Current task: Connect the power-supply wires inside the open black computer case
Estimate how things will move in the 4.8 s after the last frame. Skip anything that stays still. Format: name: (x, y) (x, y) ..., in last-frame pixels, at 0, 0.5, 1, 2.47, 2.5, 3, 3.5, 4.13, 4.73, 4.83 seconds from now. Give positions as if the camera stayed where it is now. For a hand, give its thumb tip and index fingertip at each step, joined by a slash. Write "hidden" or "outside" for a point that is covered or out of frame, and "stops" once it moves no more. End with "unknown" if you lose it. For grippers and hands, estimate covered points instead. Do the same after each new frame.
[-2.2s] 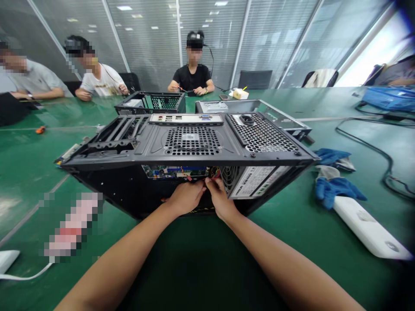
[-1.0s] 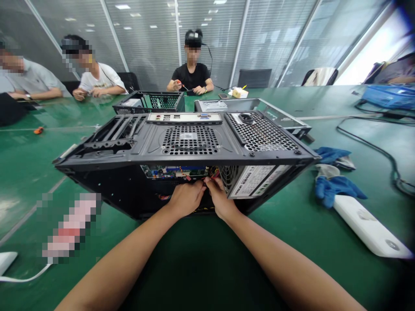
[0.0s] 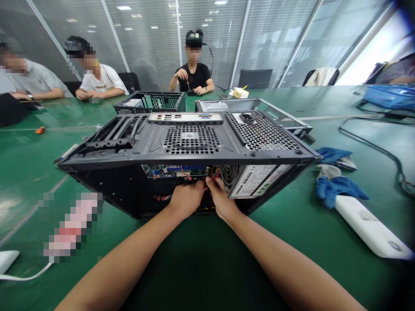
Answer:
left hand: (204, 188)/(199, 186) (204, 188)/(200, 189) (204, 188)/(199, 187) (203, 187)/(202, 191) (203, 187)/(202, 191) (203, 189)/(201, 190) (203, 187)/(201, 192) (203, 189)/(200, 189) (204, 187)/(206, 196) (204, 187)/(206, 197)

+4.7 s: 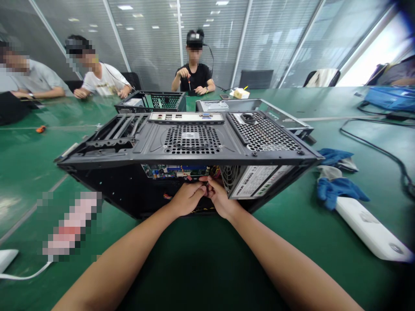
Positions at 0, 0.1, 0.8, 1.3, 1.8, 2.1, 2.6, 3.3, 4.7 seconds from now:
left hand: (204, 188)/(206, 196) (204, 188)/(206, 197) (204, 190)/(202, 189) (204, 189)/(201, 190) (205, 190)/(202, 193) (205, 190)/(201, 193) (205, 186)/(207, 196) (214, 185)/(209, 192) (214, 187)/(210, 195)
right hand: (209, 177)/(203, 180) (209, 176)/(203, 180) (209, 176)/(205, 182) (207, 176)/(206, 181) (213, 175)/(210, 178) (215, 171)/(214, 174) (216, 170)/(211, 179) stops

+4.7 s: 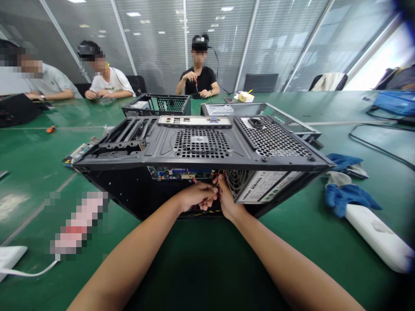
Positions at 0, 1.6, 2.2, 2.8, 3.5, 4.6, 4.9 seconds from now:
left hand: (219, 190)/(215, 198) (215, 193)/(212, 195) (215, 188)/(206, 195) (217, 190)/(215, 201) (213, 192)/(219, 189) (212, 189)/(211, 188) (213, 188)/(211, 189)

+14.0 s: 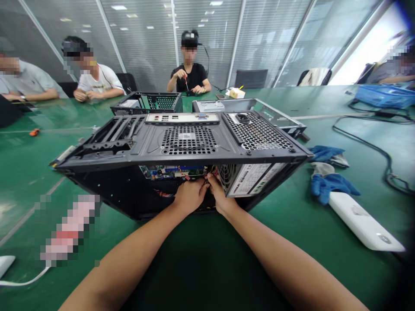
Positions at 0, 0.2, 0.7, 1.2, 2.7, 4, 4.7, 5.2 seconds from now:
left hand: (206, 185)/(204, 185) (206, 185)/(203, 186) (207, 185)/(207, 190) (205, 185)/(203, 184) (203, 181)/(200, 184) (202, 180)/(202, 189) (206, 183)/(206, 191) (208, 186)/(204, 195)

